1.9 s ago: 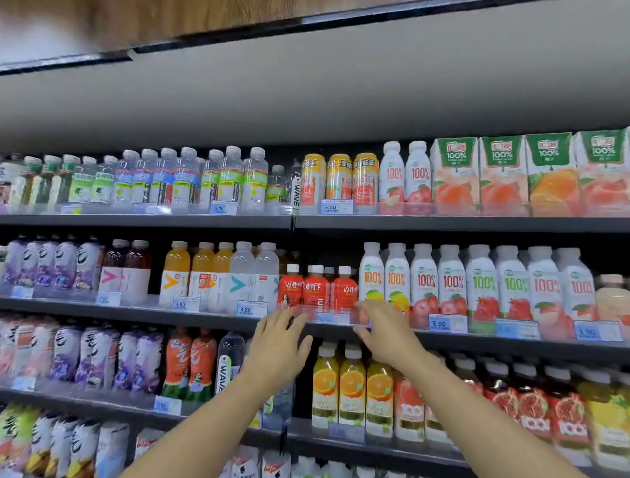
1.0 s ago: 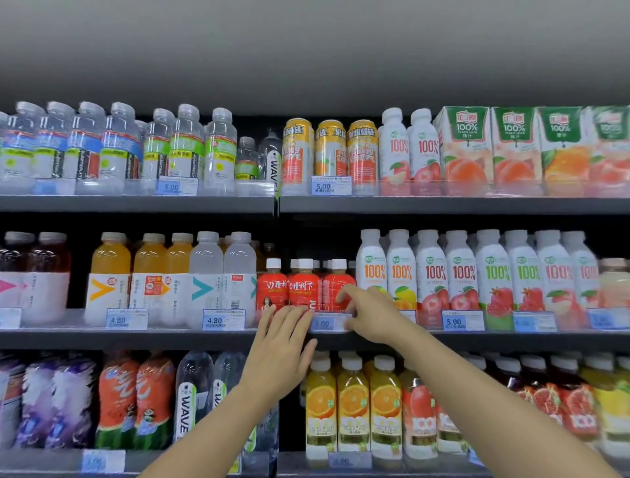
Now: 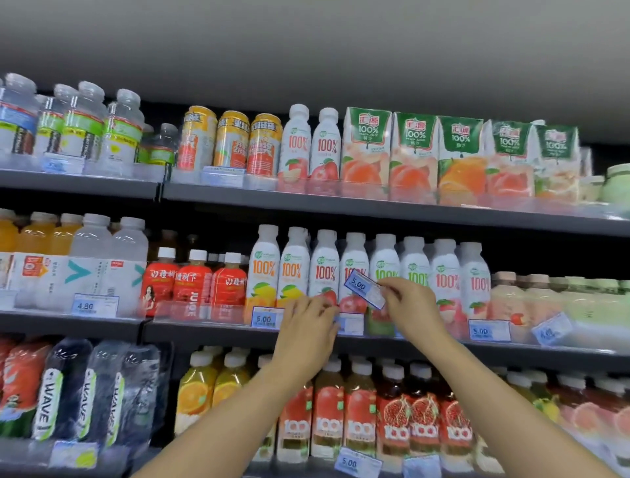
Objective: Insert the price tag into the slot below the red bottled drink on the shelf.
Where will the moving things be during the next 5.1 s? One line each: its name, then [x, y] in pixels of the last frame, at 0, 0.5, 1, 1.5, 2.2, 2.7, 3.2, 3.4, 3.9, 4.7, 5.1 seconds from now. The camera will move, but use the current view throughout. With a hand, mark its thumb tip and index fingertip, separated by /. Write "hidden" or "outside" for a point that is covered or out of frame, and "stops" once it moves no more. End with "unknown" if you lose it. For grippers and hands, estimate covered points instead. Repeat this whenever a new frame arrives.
blue 5.00 price tag: [365, 289] [377, 291] [361, 294] [343, 308] [342, 322] [352, 321] stops
blue 5.00 price tag: [349, 324] [341, 297] [335, 345] [343, 342] [343, 342] [352, 332] [463, 303] [521, 292] [522, 303] [477, 303] [472, 305]
blue 5.00 price tag: [489, 330] [489, 330] [489, 330] [489, 330] [489, 330] [489, 330] [489, 330] [489, 330] [504, 320] [479, 352] [488, 338]
left hand: [336, 323]/[335, 311] [319, 299]/[325, 299] [316, 348]/[322, 332] [323, 344]/[324, 331] [323, 343]/[324, 332] [333, 331]/[333, 324] [444, 319]/[441, 313] [479, 329]/[474, 312] [483, 313]/[485, 316] [454, 360]/[454, 351] [469, 347]/[465, 338]
right hand: [387, 287]/[377, 282] [398, 291]/[392, 293] [380, 299]/[375, 304] [363, 304]/[354, 296] [359, 310]/[349, 305] [373, 317]/[359, 298] [488, 305]/[482, 301] [544, 291]/[535, 282] [548, 305]/[538, 298] [502, 308]/[492, 301] [495, 308]/[486, 299]

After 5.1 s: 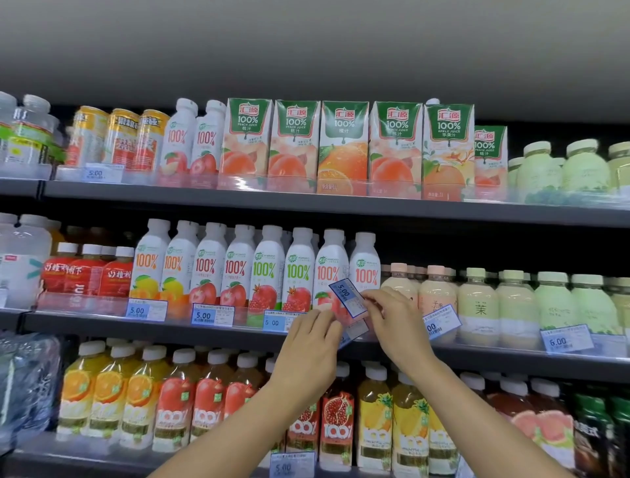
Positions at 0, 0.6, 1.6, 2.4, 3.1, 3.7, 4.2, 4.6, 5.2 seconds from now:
blue 5.00 price tag: [348, 298] [349, 323] [354, 327] stops
blue 5.00 price tag: [352, 332] [355, 337] [209, 297] [178, 294] [156, 281] [157, 299] [156, 307] [148, 309] [148, 309]
blue 5.00 price tag: [146, 310] [146, 310] hidden [130, 287] [146, 329] [134, 322] [138, 320] [172, 331] [320, 304]
left hand: [330, 341]/[332, 332] [332, 344]/[332, 338] [155, 313]/[161, 302] [113, 288]/[114, 293] [122, 338]/[128, 327] [116, 323]/[127, 313] [120, 316]/[126, 319] [168, 329]/[175, 327] [278, 321]/[278, 311]
right hand: [364, 300]/[360, 292] [368, 335]/[356, 315] [216, 296]/[214, 289] [182, 294]/[180, 288] [157, 286]/[153, 279] [156, 295]/[154, 284] [159, 301]/[151, 284] [174, 322]/[178, 323] [339, 310]/[332, 303]

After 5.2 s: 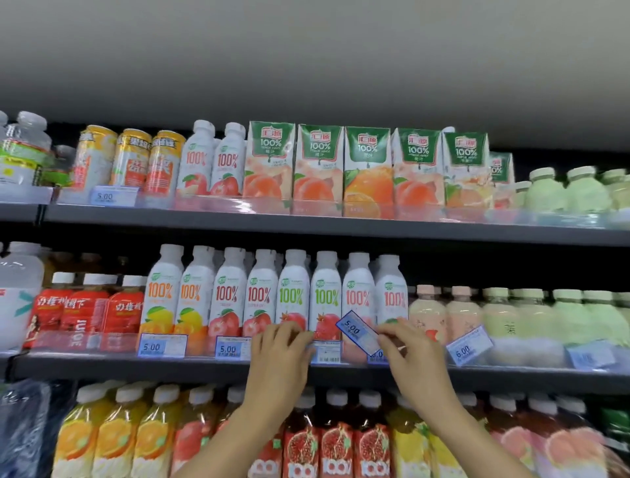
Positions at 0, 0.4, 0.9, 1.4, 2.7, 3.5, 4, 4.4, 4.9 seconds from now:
blue 5.00 price tag: [359, 332] [352, 335] [338, 316] [311, 319] [305, 345] [316, 350] stops
light blue price tag: [326, 352] [325, 353] hidden hidden [316, 355] [189, 355] [99, 323] [81, 313] [84, 345]
left hand: [309, 351]/[309, 340] [310, 352]/[312, 344] [289, 364]/[297, 359] [284, 374]/[293, 360] [290, 365]/[295, 358] [166, 362]/[173, 353] [54, 363]/[67, 339] [45, 354]/[57, 340] [48, 354]/[61, 337]
right hand: [379, 337]/[371, 330] [372, 342]/[364, 333] [359, 323]/[351, 316] [330, 325]/[323, 319] [333, 350]/[316, 336] [192, 351]/[189, 348] [104, 326]/[103, 317] [81, 319]/[89, 307] [84, 341]/[85, 327]

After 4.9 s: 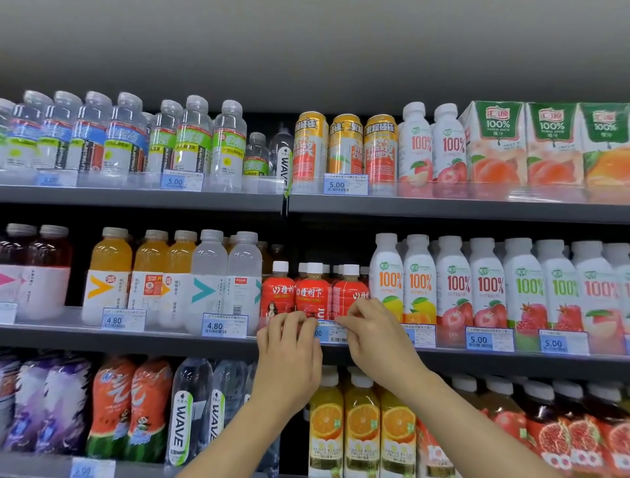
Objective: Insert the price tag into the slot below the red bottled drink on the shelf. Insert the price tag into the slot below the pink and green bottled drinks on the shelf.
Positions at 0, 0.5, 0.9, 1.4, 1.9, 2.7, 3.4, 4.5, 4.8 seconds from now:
left hand: [313, 341]/[311, 325] [394, 348]/[394, 340] [468, 341]/[461, 325] [479, 347]/[469, 327] [498, 342]/[484, 326] outside outside outside outside
right hand: [345, 330]/[336, 316] [434, 339]/[423, 330] [530, 331]/[514, 319] [531, 344]/[516, 328] [538, 336]/[522, 324] outside outside outside outside

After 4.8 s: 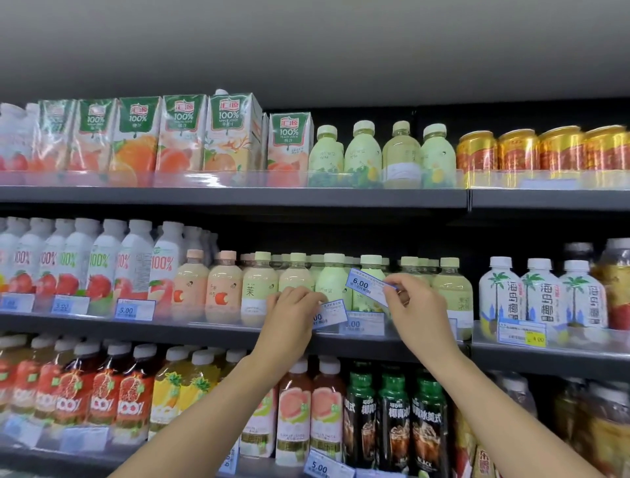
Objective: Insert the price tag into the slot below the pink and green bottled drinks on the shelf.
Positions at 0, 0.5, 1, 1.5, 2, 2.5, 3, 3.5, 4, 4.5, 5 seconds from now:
blue 6.00 price tag: [370, 287] [368, 284] [355, 292] [352, 321] [347, 320] [355, 324] stops
blue 6.00 price tag: [330, 314] [352, 337] [354, 334] [354, 339] [349, 340] [299, 334] [193, 332] [198, 327] [219, 321] [269, 325] [293, 320]
blue 6.00 price tag: [362, 323] [362, 323] [362, 323] [348, 313] [334, 302] [319, 290] [207, 285] [195, 311] stops
left hand: [307, 313]/[322, 300] [325, 341]/[334, 331] [324, 345]/[330, 332] [324, 346]/[330, 337] [324, 346]/[328, 337] [278, 337]/[284, 329] [168, 337]/[174, 332] [169, 334]/[174, 328] [201, 312]/[207, 312] [240, 330]/[245, 316] [259, 330]/[267, 317]
right hand: [388, 287]/[381, 284] [389, 289]/[383, 290] [377, 296]/[371, 299] [366, 313]/[357, 310] [363, 312]/[345, 301] [319, 281]/[321, 284] [219, 288]/[212, 287] [203, 309]/[198, 300] [219, 314]/[212, 307] [279, 316]/[274, 312] [303, 313]/[297, 309]

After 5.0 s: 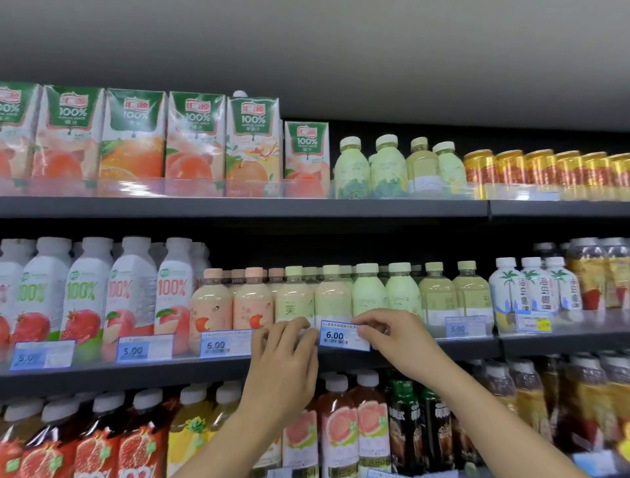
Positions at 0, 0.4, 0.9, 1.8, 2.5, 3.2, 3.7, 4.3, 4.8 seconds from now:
blue 6.00 price tag: [345, 335] [474, 304] [502, 299] [479, 291] [469, 324] stops
blue 6.00 price tag: [466, 326] [466, 326] [466, 326] [473, 350] [479, 340] [351, 324] [317, 306] [313, 338] [313, 340]
left hand: [311, 350]/[312, 335] [420, 336]/[416, 321] [466, 327]/[458, 313] [459, 356]/[457, 352] [455, 349]/[462, 344] [315, 354]/[311, 339] [295, 352]/[290, 337] [289, 354]/[289, 338] [360, 412]/[354, 406]
right hand: [358, 326]/[350, 323] [497, 303]/[487, 298] [526, 296]/[515, 291] [502, 294]/[495, 291] [494, 321]/[476, 313] [370, 324]/[362, 320] [338, 313]/[331, 306] [329, 332]/[318, 323] [401, 363]/[390, 352]

